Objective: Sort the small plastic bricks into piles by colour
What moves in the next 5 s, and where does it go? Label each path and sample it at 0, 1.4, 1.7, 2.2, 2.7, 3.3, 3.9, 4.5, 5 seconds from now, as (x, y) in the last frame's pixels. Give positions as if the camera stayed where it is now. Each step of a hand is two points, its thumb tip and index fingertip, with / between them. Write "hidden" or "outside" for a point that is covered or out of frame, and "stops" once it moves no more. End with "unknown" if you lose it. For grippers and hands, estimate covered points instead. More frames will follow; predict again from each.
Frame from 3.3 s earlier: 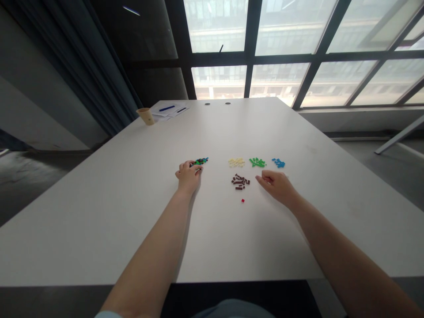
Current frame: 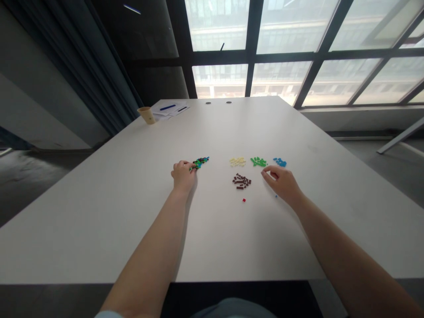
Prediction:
small brown plastic brick: hidden (237, 183) (240, 187) (247, 188) (247, 188) (247, 188) hidden hidden hidden
left hand: (195, 169)/(196, 167) (235, 187)/(235, 181) (237, 188)/(237, 182) (204, 166)/(204, 163) (192, 169)/(196, 167) (195, 168)/(198, 168) (237, 184)/(237, 182) (241, 188)/(241, 185) (237, 184)/(240, 181)
right hand: (264, 172)/(263, 175) (254, 181)/(251, 181) (246, 189)/(242, 186) (251, 188)/(249, 190) (258, 176)/(262, 182) (263, 172)/(267, 179) (263, 173)/(267, 180) (250, 184)/(247, 184) (242, 184)/(238, 184)

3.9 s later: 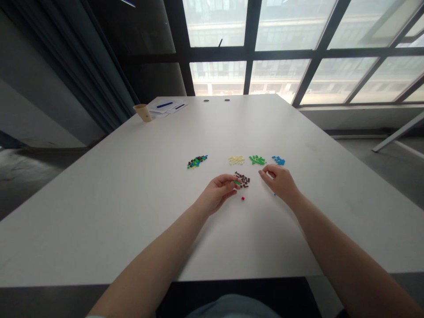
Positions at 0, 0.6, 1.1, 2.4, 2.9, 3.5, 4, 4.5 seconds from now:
small green plastic brick: hidden hidden hidden hidden hidden hidden (238, 180) (243, 188)
left hand: (236, 184)/(236, 181) (240, 187)/(240, 183) (236, 183)/(239, 180) (186, 164)/(189, 161) (196, 169)/(199, 168) (199, 167)/(201, 168) (237, 181)/(239, 176) (243, 194)/(246, 190)
right hand: (262, 171)/(266, 179) (249, 183)/(246, 183) (240, 183)/(236, 183) (258, 172)/(271, 178) (256, 174)/(270, 180) (258, 174)/(271, 180) (254, 178)/(267, 184) (252, 181)/(259, 188)

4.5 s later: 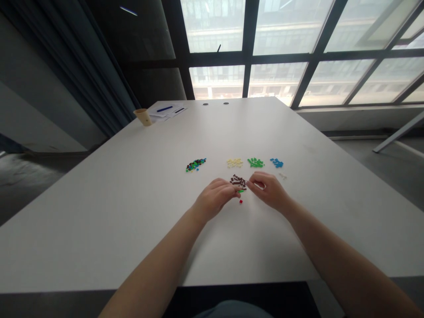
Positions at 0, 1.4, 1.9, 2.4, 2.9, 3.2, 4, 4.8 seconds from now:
small green plastic brick: (241, 191) (264, 163) hidden hidden hidden hidden hidden hidden
small blue plastic brick: (197, 169) (197, 169) (197, 169) (210, 173) (229, 180) (233, 185) (237, 191) (280, 160)
left hand: (239, 196)/(242, 193) (193, 165)/(191, 160) (195, 171)/(197, 169) (201, 169)/(204, 168) (231, 183)/(229, 179) (236, 188)/(235, 185) (240, 193)/(239, 191) (233, 180)/(239, 184)
right hand: (248, 183)/(255, 191) (272, 165)/(268, 165) (282, 161)/(290, 169) (267, 167)/(278, 174) (265, 166)/(276, 174) (261, 168)/(273, 176) (249, 192)/(244, 187) (280, 163)/(277, 162)

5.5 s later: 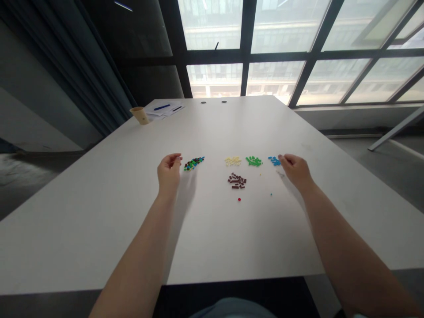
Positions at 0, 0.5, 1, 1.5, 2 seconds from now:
left hand: (183, 158)/(184, 156) (195, 170)/(195, 169) (199, 168)/(201, 168) (231, 186)/(227, 182) (231, 188)/(228, 185)
right hand: (280, 158)/(288, 168) (248, 182)/(262, 187) (249, 180)/(263, 186) (249, 180)/(263, 186) (248, 181)/(261, 189)

